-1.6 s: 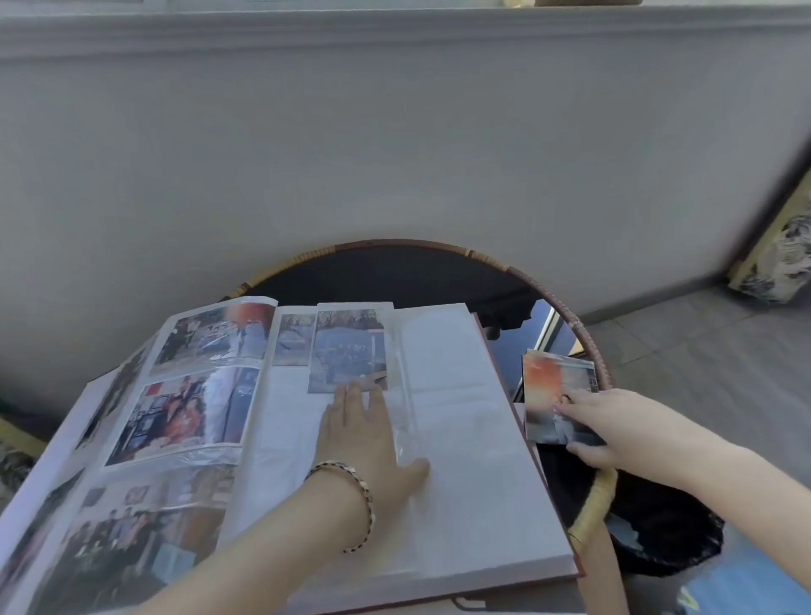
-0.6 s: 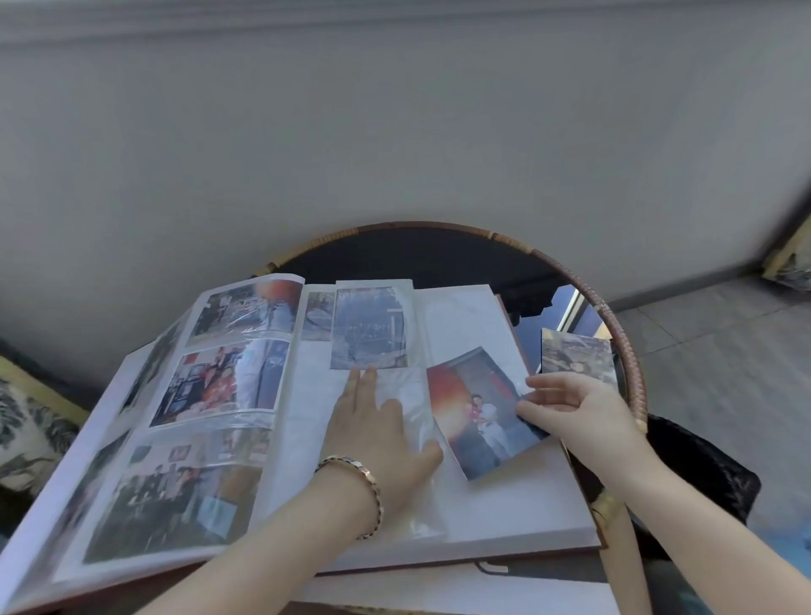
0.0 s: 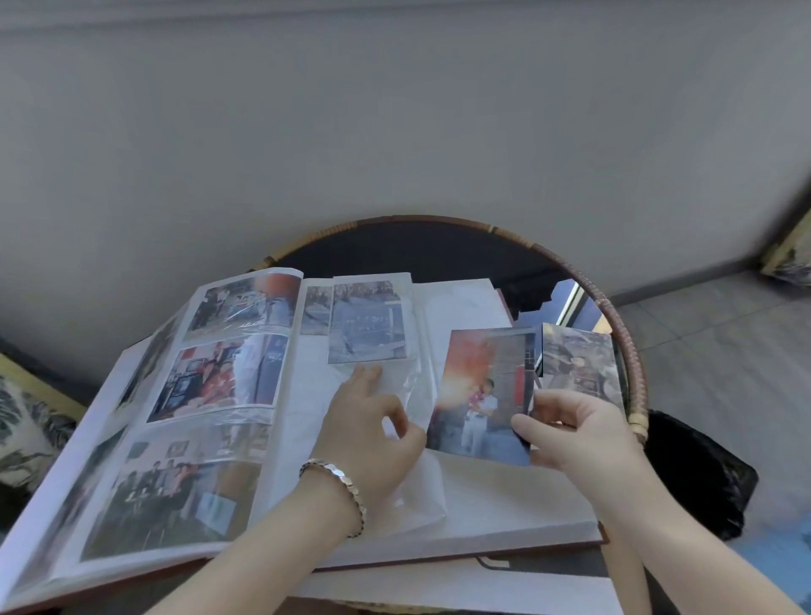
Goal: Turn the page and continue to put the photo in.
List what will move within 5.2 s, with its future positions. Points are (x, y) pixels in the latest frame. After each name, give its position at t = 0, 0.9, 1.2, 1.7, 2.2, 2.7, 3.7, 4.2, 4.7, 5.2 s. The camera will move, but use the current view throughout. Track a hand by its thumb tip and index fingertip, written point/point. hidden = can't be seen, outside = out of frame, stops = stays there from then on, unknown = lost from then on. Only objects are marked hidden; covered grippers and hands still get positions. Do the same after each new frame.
orange-tinted photo of person in white: (483, 394) (427, 442) (441, 438) (432, 440) (402, 444) (378, 443) (376, 444) (407, 445) hidden hidden
left hand: (413, 413)/(408, 433) (353, 373)/(338, 340) (349, 368)/(318, 342) (335, 382)/(351, 365) (323, 389)/(340, 364) (327, 386)/(349, 361) (326, 381)/(340, 357) (369, 378)/(388, 358) (514, 379)/(518, 353) (472, 363)/(495, 357)
right hand: (507, 419)/(504, 400) (454, 475)/(447, 441) (471, 468)/(458, 423) (463, 448)/(457, 431) (435, 413)/(425, 412) (421, 421)/(412, 422) (420, 422)/(417, 430) (530, 388)/(527, 341) (562, 402)/(570, 355) (569, 383)/(585, 331)

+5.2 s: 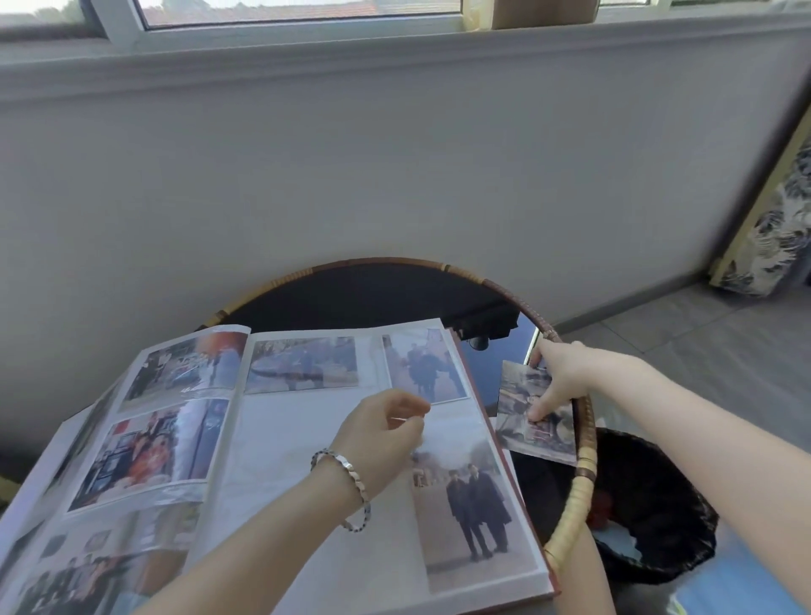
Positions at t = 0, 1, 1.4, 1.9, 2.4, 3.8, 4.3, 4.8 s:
gray-brown landscape-format photo: (537, 412) (447, 477) (462, 478) (454, 382) (439, 411) (329, 436) (305, 441) (306, 441)
left hand: (415, 413)/(435, 406) (356, 380)/(367, 382) (433, 489)/(430, 453) (386, 429)/(331, 376) (361, 422)/(348, 378) (316, 467)/(272, 383) (312, 481)/(271, 381) (315, 480)/(270, 384)
right hand: (520, 420)/(533, 365) (416, 386)/(405, 355) (461, 464)/(504, 432) (490, 381)/(490, 375) (472, 399)/(475, 373) (393, 414)/(384, 410) (363, 413)/(362, 412) (367, 412)/(367, 426)

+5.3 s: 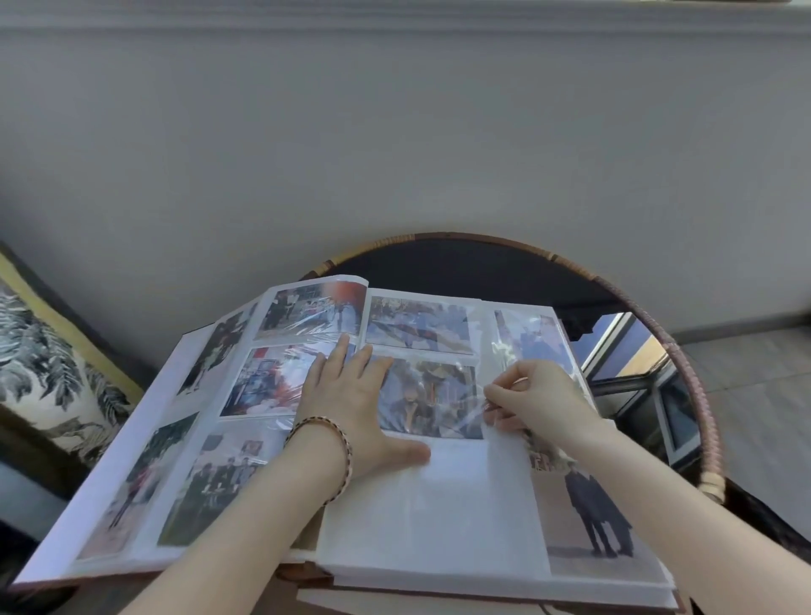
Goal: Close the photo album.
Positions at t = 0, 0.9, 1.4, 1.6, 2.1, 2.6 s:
brown photo album: (348, 434) (388, 408) (340, 404) (276, 400) (445, 421) (480, 435)
left hand: (436, 436)/(395, 339) (152, 450)/(82, 455) outside outside (380, 429)/(393, 296) (554, 592)/(536, 466)
right hand: (484, 387)/(488, 390) (253, 465)/(263, 407) (66, 603)/(114, 407) (67, 534)/(36, 388) (365, 492)/(358, 334) (648, 420)/(628, 423)

